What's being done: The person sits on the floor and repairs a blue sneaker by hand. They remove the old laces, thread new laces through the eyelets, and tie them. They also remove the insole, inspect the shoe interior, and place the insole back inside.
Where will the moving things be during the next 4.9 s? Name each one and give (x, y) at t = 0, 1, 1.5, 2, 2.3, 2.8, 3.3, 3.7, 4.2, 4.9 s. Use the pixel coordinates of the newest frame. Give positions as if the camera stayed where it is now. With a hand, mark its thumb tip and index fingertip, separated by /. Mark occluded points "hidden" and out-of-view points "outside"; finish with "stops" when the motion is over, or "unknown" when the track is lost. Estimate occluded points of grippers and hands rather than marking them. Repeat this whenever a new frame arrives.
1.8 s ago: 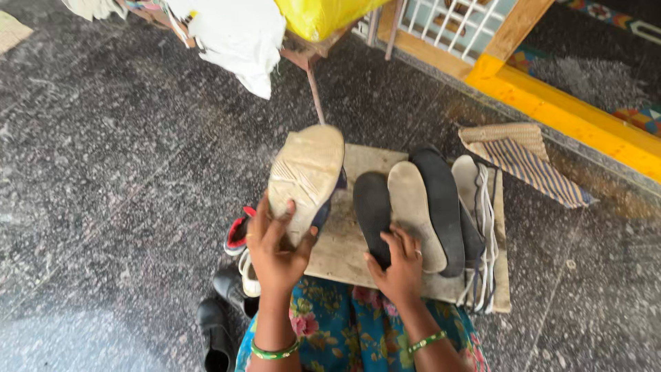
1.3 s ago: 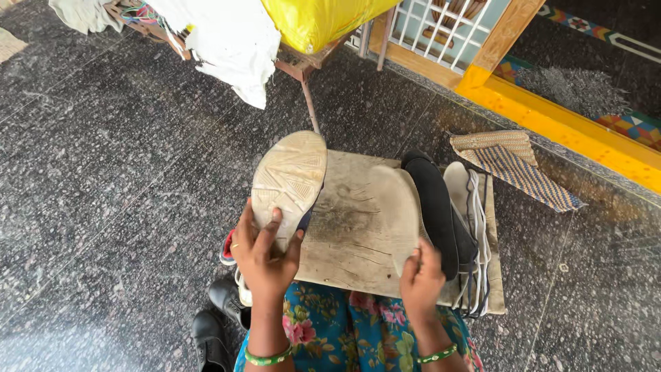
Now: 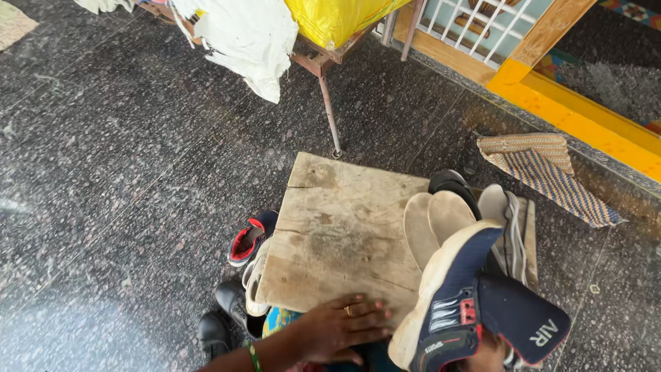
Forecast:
navy sneaker with red lining: (460, 305) (468, 299) (472, 304) (444, 285) (383, 274) (379, 292) (374, 306) (376, 310) (373, 314) (248, 262)
left hand: (366, 368)/(394, 332) (345, 241)/(363, 221) (324, 157)/(314, 123) (224, 227)/(214, 206) (303, 292)/(289, 249) (378, 293)/(355, 254) (352, 302)/(375, 275) (364, 306)/(378, 289) (363, 305)/(350, 272) (247, 322)/(253, 285)
right hand: (452, 300)/(469, 285) (459, 323)/(478, 310) (465, 327)/(481, 312) (449, 320)/(461, 297) (392, 298)/(411, 266) (394, 296)/(402, 266) (403, 297)/(406, 283) (409, 309)/(398, 288) (389, 318)/(391, 288) (287, 334)/(286, 287)

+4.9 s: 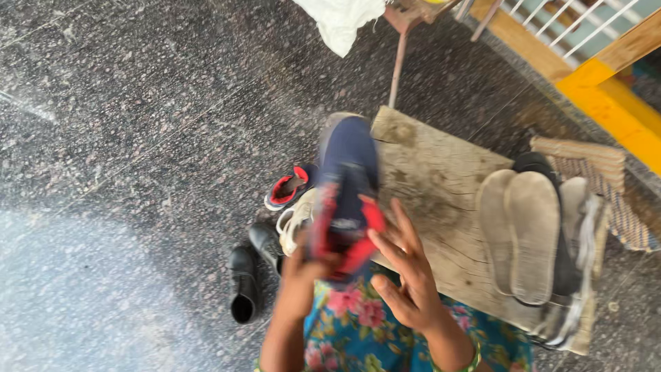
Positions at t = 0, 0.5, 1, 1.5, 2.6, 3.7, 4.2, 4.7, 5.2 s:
navy sneaker with red lining: (344, 196) (229, 246) (244, 181) stops
off-white shoe with tan sole: (299, 219) (299, 219) (299, 219) (305, 212) (367, 86) (436, 176) (437, 180) (438, 178) (372, 163)
bunch of shoelaces: (584, 269) (584, 269) (584, 269) (584, 269) (584, 269) (565, 250) (568, 253) (585, 250) (594, 246)
left hand: (323, 256)/(323, 225) (226, 252)/(235, 246) (239, 231)/(243, 238) (306, 247)/(297, 239) (345, 164)/(347, 151) (438, 227)/(412, 228) (438, 229)/(413, 230) (440, 230)/(415, 231) (342, 208)/(365, 199)
right hand: (380, 269)/(385, 224) (344, 203)/(358, 172) (343, 205)/(361, 177) (341, 203)/(359, 174) (440, 237)/(457, 217) (581, 282)/(596, 278) (578, 283)/(584, 277) (553, 286)/(574, 269) (571, 285)/(585, 265)

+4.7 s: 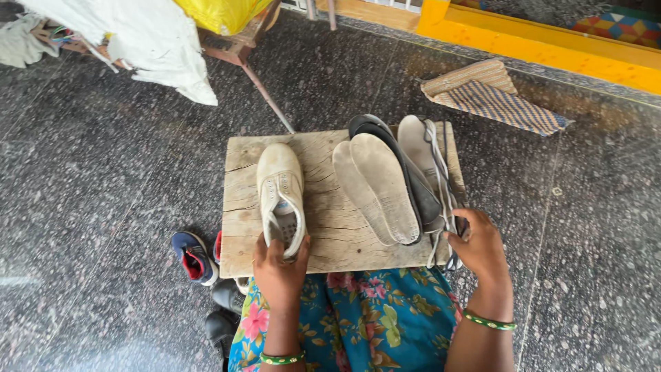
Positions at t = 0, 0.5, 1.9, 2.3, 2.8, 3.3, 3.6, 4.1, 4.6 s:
off-white shoe with tan sole: (281, 199) (228, 211) (274, 207) (274, 207) (291, 206) (308, 207) (302, 217) stops
whitish insole: hidden hidden hidden (401, 175) (410, 167) (436, 156) (397, 200) (372, 244) (425, 340)
bunch of shoelaces: (445, 194) (445, 188) (435, 180) (422, 177) stops
left hand: (307, 239)/(285, 250) (226, 258)/(240, 241) (252, 260)/(266, 240) (266, 253)/(273, 246) (289, 250)/(291, 249) (326, 252)/(305, 248) (328, 256)/(287, 229) (367, 279)/(370, 264) (362, 348)/(378, 328)
right hand: (444, 234)/(454, 212) (462, 225)/(463, 203) (430, 212)/(442, 197) (409, 216)/(418, 194) (412, 213)/(431, 184) (447, 215)/(468, 188) (447, 216)/(468, 193) (413, 248)/(430, 210) (439, 217)/(461, 184)

